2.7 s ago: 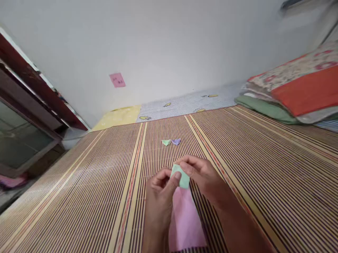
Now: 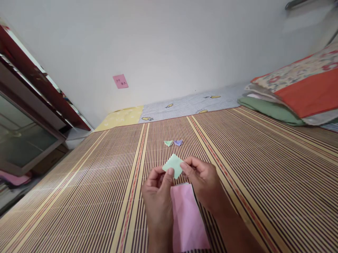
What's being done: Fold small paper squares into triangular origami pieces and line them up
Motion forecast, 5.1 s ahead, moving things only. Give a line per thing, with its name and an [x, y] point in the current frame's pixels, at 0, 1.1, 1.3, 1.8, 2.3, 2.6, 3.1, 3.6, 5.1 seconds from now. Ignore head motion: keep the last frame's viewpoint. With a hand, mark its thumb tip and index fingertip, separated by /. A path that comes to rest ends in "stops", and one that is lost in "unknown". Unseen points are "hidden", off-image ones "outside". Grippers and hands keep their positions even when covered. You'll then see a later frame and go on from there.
mint green origami paper: [174, 166] [180, 179] [179, 175] [177, 179] [181, 170] [178, 172] [177, 172] [179, 173] [181, 186]
left hand: [172, 168]/[168, 171] [171, 167]/[172, 179] [173, 169]/[173, 175] [171, 168]/[171, 177] [177, 174]/[180, 170] [173, 177]/[175, 170] [176, 179]/[174, 171] [176, 179]/[177, 173] [175, 174]/[178, 182]
right hand: [181, 162]/[183, 174] [175, 173]/[183, 181] [175, 173]/[178, 178] [176, 179]/[179, 184] [178, 165]/[179, 168] [181, 170]/[179, 162] [185, 177]/[178, 170] [186, 177]/[181, 173] [179, 185]/[181, 195]

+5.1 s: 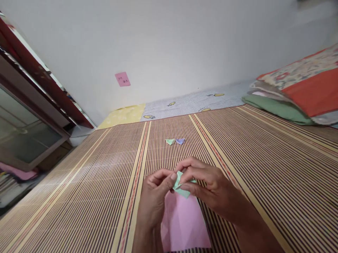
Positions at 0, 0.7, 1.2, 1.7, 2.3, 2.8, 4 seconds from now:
mint green origami paper: [183, 185] [184, 182] [185, 182] [185, 182] [182, 178] [181, 180] [177, 169]
left hand: [177, 173]/[179, 181] [177, 173]/[178, 181] [181, 174]/[181, 181] [181, 173]/[182, 179] [176, 169]/[178, 173] [174, 170]/[175, 175] [169, 167]/[169, 171]
right hand: [180, 184]/[183, 194] [182, 177]/[185, 182] [182, 174]/[186, 180] [181, 171]/[184, 174] [179, 171]/[177, 173] [181, 168]/[185, 181] [171, 176]/[173, 178]

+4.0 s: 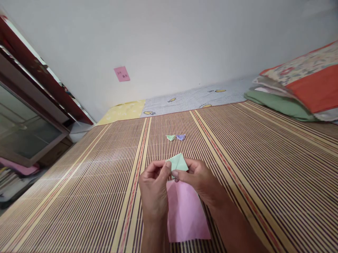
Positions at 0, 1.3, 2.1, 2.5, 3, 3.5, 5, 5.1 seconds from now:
mint green origami paper: [178, 164] [183, 166] [180, 170] [186, 167] [183, 161] [177, 162] stops
left hand: [170, 162]/[170, 166] [178, 164]/[177, 168] [175, 163]/[174, 163] [182, 167]/[181, 172] [187, 170]/[185, 173] [175, 163]/[173, 168] [175, 165]/[172, 161] [175, 165]/[174, 162]
right hand: [172, 171]/[173, 172] [180, 160]/[182, 168] [182, 160]/[178, 167] [183, 158]/[185, 144] [184, 163]/[182, 166] [182, 164]/[180, 167] [183, 164]/[177, 163] [183, 164]/[177, 165]

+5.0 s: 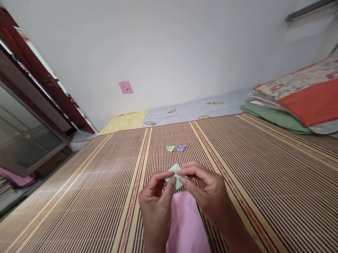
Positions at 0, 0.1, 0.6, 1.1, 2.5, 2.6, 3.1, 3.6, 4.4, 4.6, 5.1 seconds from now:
mint green origami paper: [176, 176] [176, 178] [176, 185] [174, 181] [179, 179] [179, 180] [181, 183] [184, 183] [178, 178] [179, 181] [176, 182]
left hand: [175, 178]/[172, 174] [175, 178]/[174, 175] [170, 187]/[170, 176] [174, 190]/[174, 177] [175, 179]/[175, 181] [177, 180]/[177, 182] [179, 180]/[180, 184] [185, 184]/[184, 190] [175, 178]/[174, 186] [179, 180]/[179, 183] [177, 179]/[178, 184]
right hand: [183, 177]/[177, 177] [183, 178]/[177, 178] [186, 189]/[174, 180] [180, 187]/[173, 191] [183, 176]/[184, 182] [183, 175]/[184, 182] [181, 178]/[178, 179] [185, 173]/[185, 181] [180, 182]/[182, 191] [180, 183]/[182, 195] [181, 182]/[184, 194]

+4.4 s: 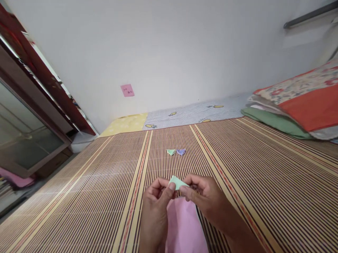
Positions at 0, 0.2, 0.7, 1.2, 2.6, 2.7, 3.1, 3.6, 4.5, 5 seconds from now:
mint green origami paper: [178, 183] [179, 186] [176, 187] [182, 183] [184, 192] [184, 193] [189, 220] hidden hidden hidden
left hand: [175, 183]/[174, 191] [180, 186]/[180, 188] [177, 184]/[178, 189] [182, 186]/[180, 194] [181, 184]/[183, 195] [180, 185]/[182, 195] [195, 222]/[188, 224] unknown
right hand: [180, 187]/[182, 196] [180, 188]/[182, 200] [181, 187]/[185, 199] [182, 181]/[181, 187] [180, 180]/[184, 192] [180, 180]/[184, 193] [181, 201]/[190, 213] unknown

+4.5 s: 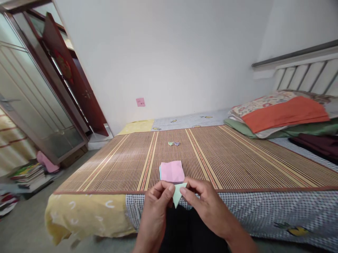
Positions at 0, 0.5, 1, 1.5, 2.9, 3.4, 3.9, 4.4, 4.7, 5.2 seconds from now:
mint green origami paper: [178, 193] [179, 190] [183, 188] [182, 191] [180, 183] [178, 181] [176, 181] [174, 182] [172, 182] [175, 187]
left hand: [175, 183]/[173, 196] [177, 183]/[177, 194] [180, 185]/[181, 188] [181, 182]/[189, 185] [184, 186]/[184, 196] [172, 181]/[170, 182] [172, 182]/[172, 186] [171, 182]/[166, 181] [173, 184]/[173, 188] [172, 183]/[173, 193]
right hand: [180, 187]/[186, 201] [182, 183]/[185, 193] [186, 188]/[181, 188] [190, 186]/[177, 185] [181, 175]/[181, 184] [182, 174]/[179, 179] [180, 176]/[177, 180] [176, 177]/[175, 184] [175, 179]/[174, 184] [174, 176]/[174, 187]

